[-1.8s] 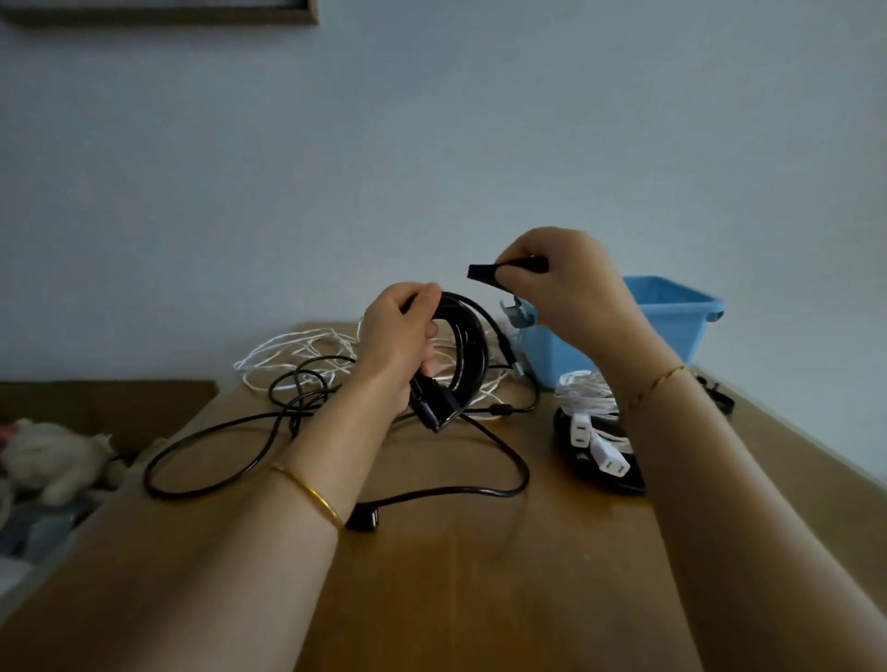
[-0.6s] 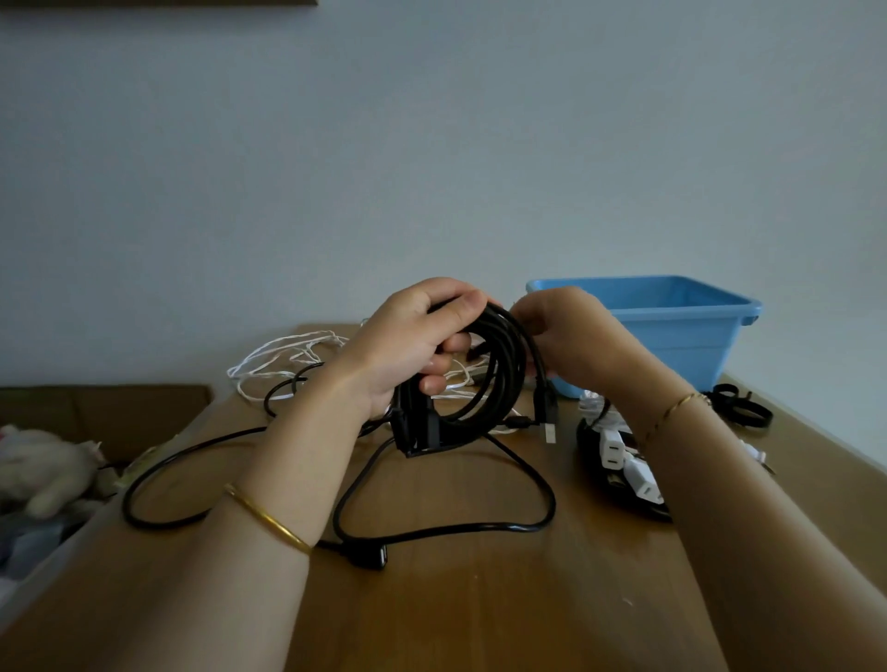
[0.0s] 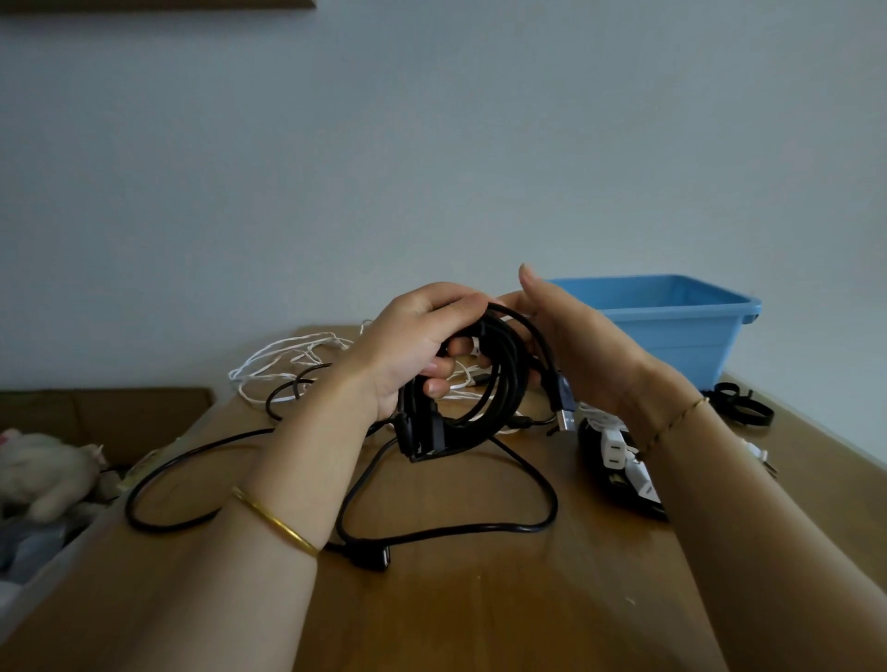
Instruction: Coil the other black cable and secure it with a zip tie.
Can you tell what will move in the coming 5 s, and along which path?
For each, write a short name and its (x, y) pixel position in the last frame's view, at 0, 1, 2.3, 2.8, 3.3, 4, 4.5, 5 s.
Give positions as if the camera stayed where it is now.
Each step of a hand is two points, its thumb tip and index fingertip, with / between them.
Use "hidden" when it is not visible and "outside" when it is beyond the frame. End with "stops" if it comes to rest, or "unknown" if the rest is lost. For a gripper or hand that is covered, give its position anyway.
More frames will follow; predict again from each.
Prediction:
coiled black cable: (468, 380) (478, 381) (466, 380) (461, 380) (446, 372) (450, 362) (461, 359) (461, 358)
black strap tie: (482, 328) (508, 326) (505, 317) (495, 313) (471, 313) (447, 323) (457, 319) (473, 300)
left hand: (482, 300)/(502, 312) (489, 344)/(518, 317) (484, 306)/(493, 309) (468, 307)/(478, 314) (444, 298)/(449, 307) (447, 279)/(451, 289) (464, 277)/(465, 283) (468, 279)/(477, 287)
right hand: (502, 281)/(463, 329) (491, 323)/(468, 333) (513, 302)/(506, 316) (493, 297)/(491, 316) (453, 298)/(459, 318) (460, 292)/(466, 309) (467, 298)/(475, 286) (464, 312)/(464, 290)

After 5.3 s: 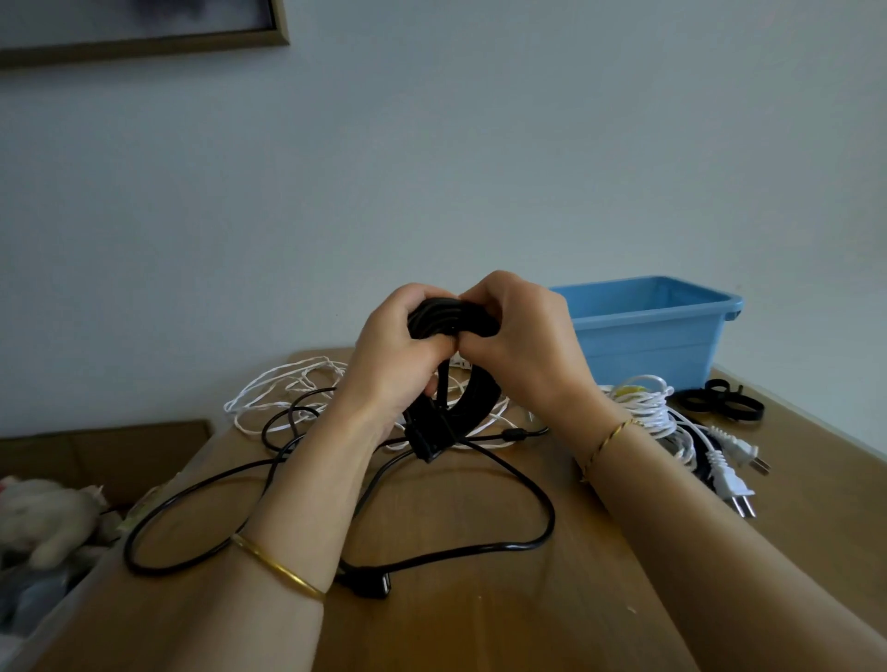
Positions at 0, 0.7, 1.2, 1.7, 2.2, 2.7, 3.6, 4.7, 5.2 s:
coiled black cable: (453, 374) (456, 377) (472, 386) (458, 378) (443, 377) (442, 370) (542, 355) (647, 409) (661, 412)
black strap tie: (459, 317) (469, 290) (505, 292) (496, 287) (455, 310) (452, 304) (536, 296) (641, 380) hidden
left hand: (443, 341)/(463, 308) (457, 337)/(465, 313) (496, 337)/(486, 323) (462, 304)/(459, 306) (439, 304)/(439, 307) (436, 314)/(442, 302) (520, 334)/(531, 312) (628, 379)/(629, 397) (582, 370)/(568, 364)
right hand: (463, 334)/(459, 310) (478, 294)/(465, 312) (487, 305)/(479, 324) (485, 287)/(481, 316) (465, 290)/(443, 315) (448, 315)/(447, 288) (544, 307)/(545, 269) (662, 373)/(660, 375) (672, 338)/(692, 363)

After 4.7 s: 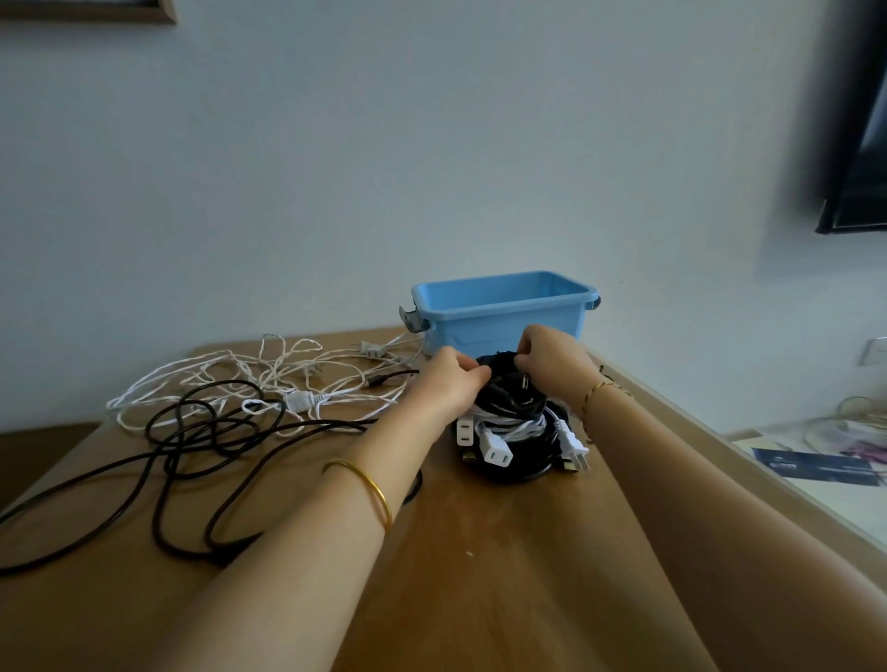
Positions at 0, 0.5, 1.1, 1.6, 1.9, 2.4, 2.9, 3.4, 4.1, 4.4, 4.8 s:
long black extension cable: (208, 446) (208, 446) (208, 446) (214, 485) (185, 485) (234, 440) (197, 463) (263, 442) (252, 421) (256, 479) (259, 488)
left hand: (489, 361)/(488, 376) (448, 353)/(441, 349) (303, 422)/(311, 423) (206, 501)/(228, 510) (186, 545)/(210, 526) (192, 379)/(187, 379) (174, 254)/(161, 258) (264, 406)/(260, 398) (92, 325)/(103, 321) (203, 474)/(235, 471) (264, 439)/(256, 432)
right hand: (524, 355)/(523, 358) (528, 325)/(540, 345) (493, 349)/(501, 345) (321, 386)/(339, 400) (280, 448)/(295, 466) (367, 344)/(361, 364) (220, 384)/(228, 359) (317, 326)/(305, 329) (347, 317)/(350, 328) (314, 338)/(325, 349) (319, 351)/(329, 369)

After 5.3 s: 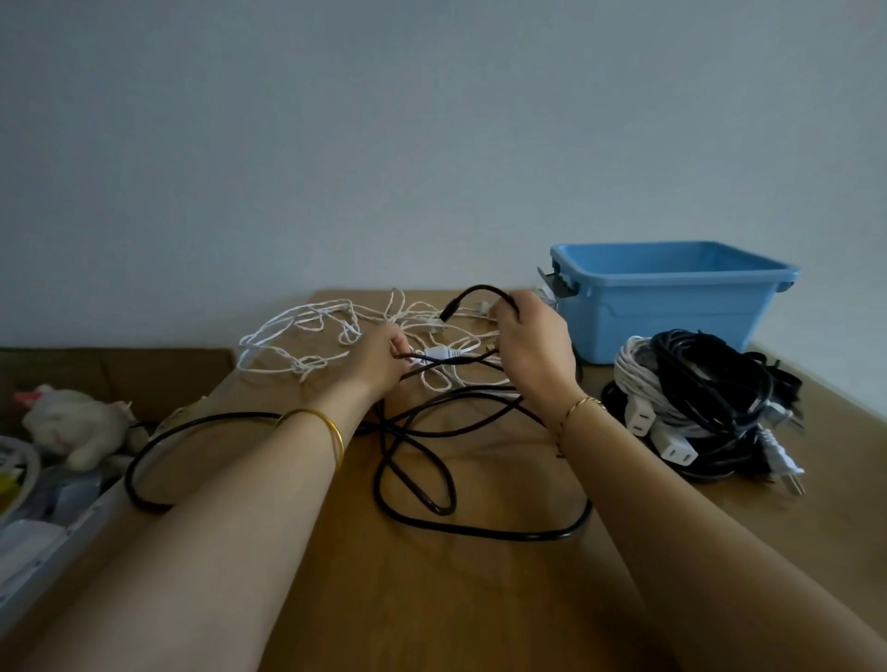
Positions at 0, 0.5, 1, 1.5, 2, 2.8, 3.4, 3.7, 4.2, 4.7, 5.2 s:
long black extension cable: (416, 430) (432, 460) (432, 468) (431, 474) (430, 468) (429, 464) (465, 485) (494, 437) (480, 409) (446, 407) (480, 427)
tangled white cable: (374, 333) (364, 343) (366, 344) (377, 333) (408, 328) stops
left hand: (403, 364)/(405, 358) (429, 360)/(396, 378) (330, 371)/(318, 344) (327, 352)/(337, 346) (372, 292)/(385, 293) (353, 224)/(370, 210) (367, 253)/(363, 214) (421, 291)/(440, 256) (444, 271)/(482, 313) (368, 179)/(428, 174) (344, 212)/(362, 213)
right hand: (506, 297)/(498, 320) (524, 246)/(503, 254) (504, 296)/(486, 304) (492, 289)/(472, 294) (463, 288)/(450, 292) (426, 362)/(409, 362) (435, 383)/(431, 390) (456, 314)/(456, 321) (471, 262)/(471, 259) (428, 364)/(419, 350) (430, 372)/(435, 374)

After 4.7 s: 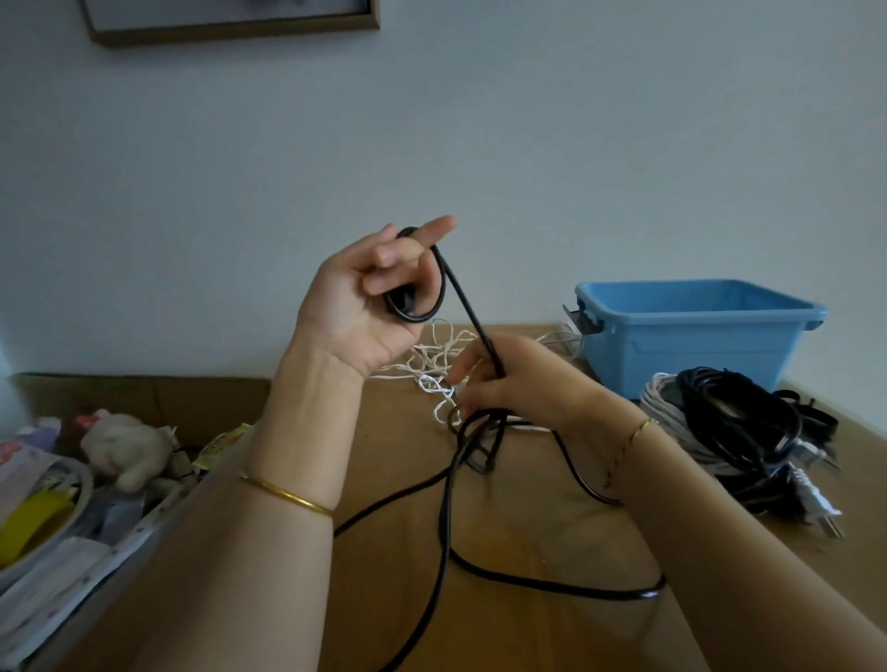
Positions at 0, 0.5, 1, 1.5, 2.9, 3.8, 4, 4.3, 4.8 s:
long black extension cable: (478, 436) (510, 457) (543, 424) (526, 426) (503, 435) (535, 419) (529, 389) (532, 390) (558, 313)
left hand: (413, 235)/(464, 229) (388, 259)/(404, 260) (485, 318)/(480, 351) (376, 211)/(388, 254) (361, 222)/(387, 227) (483, 349)/(471, 332) (473, 311)/(456, 296) (494, 296)/(492, 263) (470, 154)/(469, 160)
right hand: (461, 396)/(453, 383) (465, 404)/(468, 406) (497, 340)/(498, 340) (527, 412)/(483, 392) (455, 426)/(422, 404) (535, 347)/(528, 340) (541, 300)/(520, 309) (542, 328)/(526, 316) (633, 226)/(610, 225)

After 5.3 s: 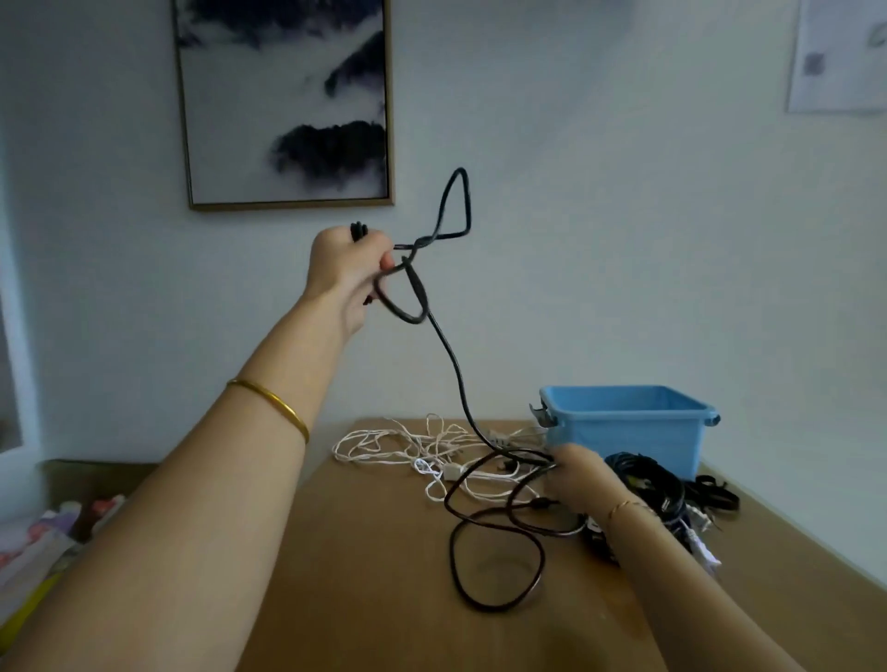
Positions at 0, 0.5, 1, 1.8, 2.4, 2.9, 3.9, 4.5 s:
long black extension cable: (478, 430) (487, 446) (516, 494) (493, 467) (520, 477) (467, 491) (487, 489) (517, 493)
left hand: (384, 254)/(388, 257) (445, 325)/(452, 335) (393, 342)/(400, 359) (430, 376)/(434, 384) (445, 402)/(436, 426) (418, 332)/(433, 357) (367, 334)/(394, 328) (422, 383)/(419, 407)
right hand: (554, 470)/(544, 472) (469, 385)/(471, 350) (550, 348)/(533, 380) (484, 390)/(478, 409) (528, 389)/(526, 409) (457, 499)/(462, 527) (462, 425)/(460, 454) (453, 437)/(447, 447)

